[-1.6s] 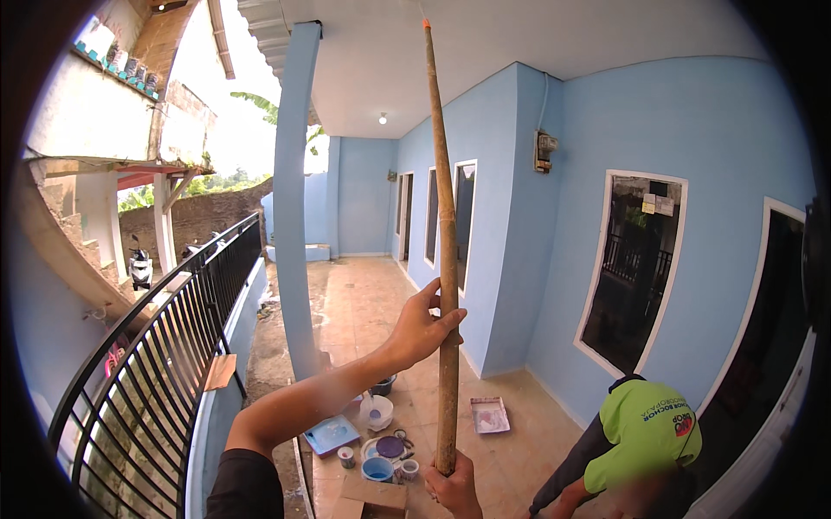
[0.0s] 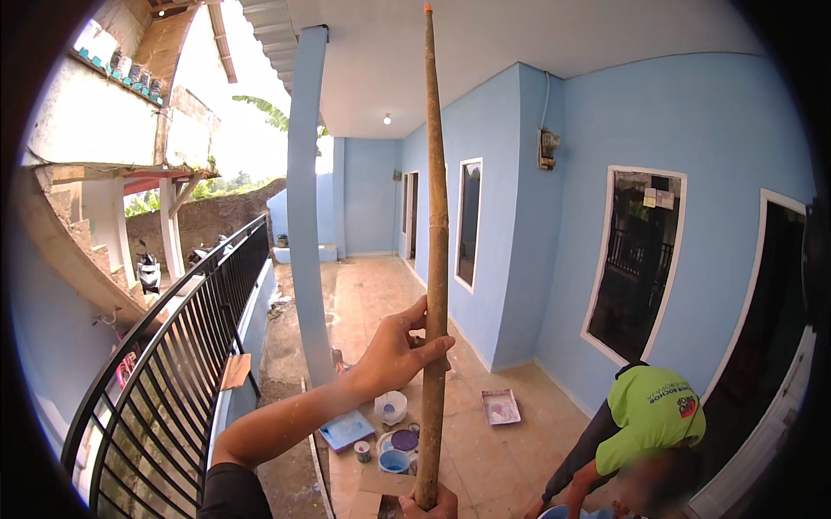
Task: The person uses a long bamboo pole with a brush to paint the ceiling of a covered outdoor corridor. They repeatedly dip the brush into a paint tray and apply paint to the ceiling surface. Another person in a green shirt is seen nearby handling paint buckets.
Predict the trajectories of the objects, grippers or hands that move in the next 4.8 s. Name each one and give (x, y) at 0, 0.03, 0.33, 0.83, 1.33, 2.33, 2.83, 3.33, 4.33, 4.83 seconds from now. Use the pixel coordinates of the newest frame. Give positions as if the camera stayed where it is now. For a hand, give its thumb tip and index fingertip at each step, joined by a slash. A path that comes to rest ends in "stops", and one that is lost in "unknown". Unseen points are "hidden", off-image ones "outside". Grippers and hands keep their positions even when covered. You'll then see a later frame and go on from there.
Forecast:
long bamboo pole with paint roller: (438, 227) (436, 228) (413, 193) (410, 191) (421, 229) (414, 211) (396, 197) (395, 179) (352, 168) (409, 254)
left hand: (449, 336)/(444, 302) (448, 333)/(443, 298) (421, 245)/(419, 231) (416, 243)/(415, 229) (433, 328)/(422, 289) (426, 284)/(418, 263) (406, 255)/(401, 237) (404, 209)/(401, 202) (359, 182)/(360, 186) (424, 310)/(418, 299)
right hand: (405, 493)/(415, 498) (404, 494)/(414, 500) (372, 406)/(382, 408) (378, 371)/(387, 373) (397, 480)/(405, 484) (390, 435)/(399, 438) (367, 420)/(377, 421) (369, 353)/(380, 355) (315, 320)/(326, 321) (401, 477)/(409, 477)

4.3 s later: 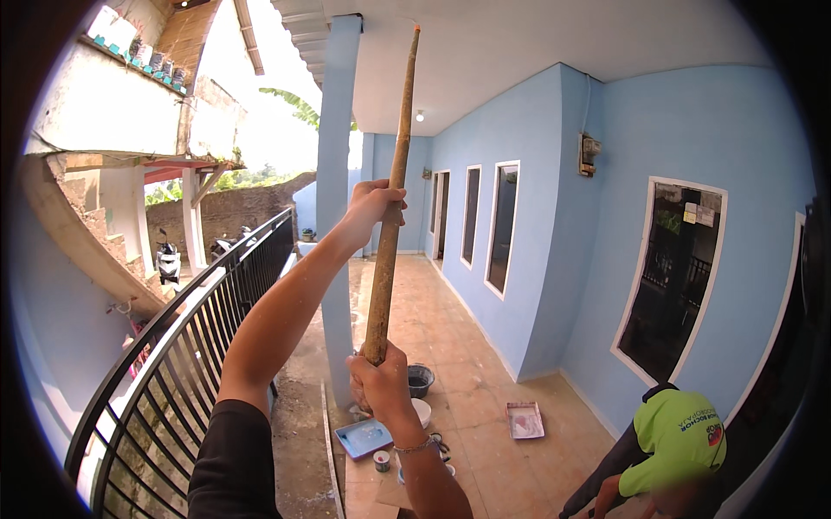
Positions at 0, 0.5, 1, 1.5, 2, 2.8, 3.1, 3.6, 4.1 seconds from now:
long bamboo pole with paint roller: (397, 175) (464, 284) (515, 501) outside outside (533, 514) outside outside outside
left hand: (404, 192)/(405, 196) (483, 357)/(473, 339) outside outside outside outside outside outside outside
right hand: (349, 361)/(362, 364) outside unknown

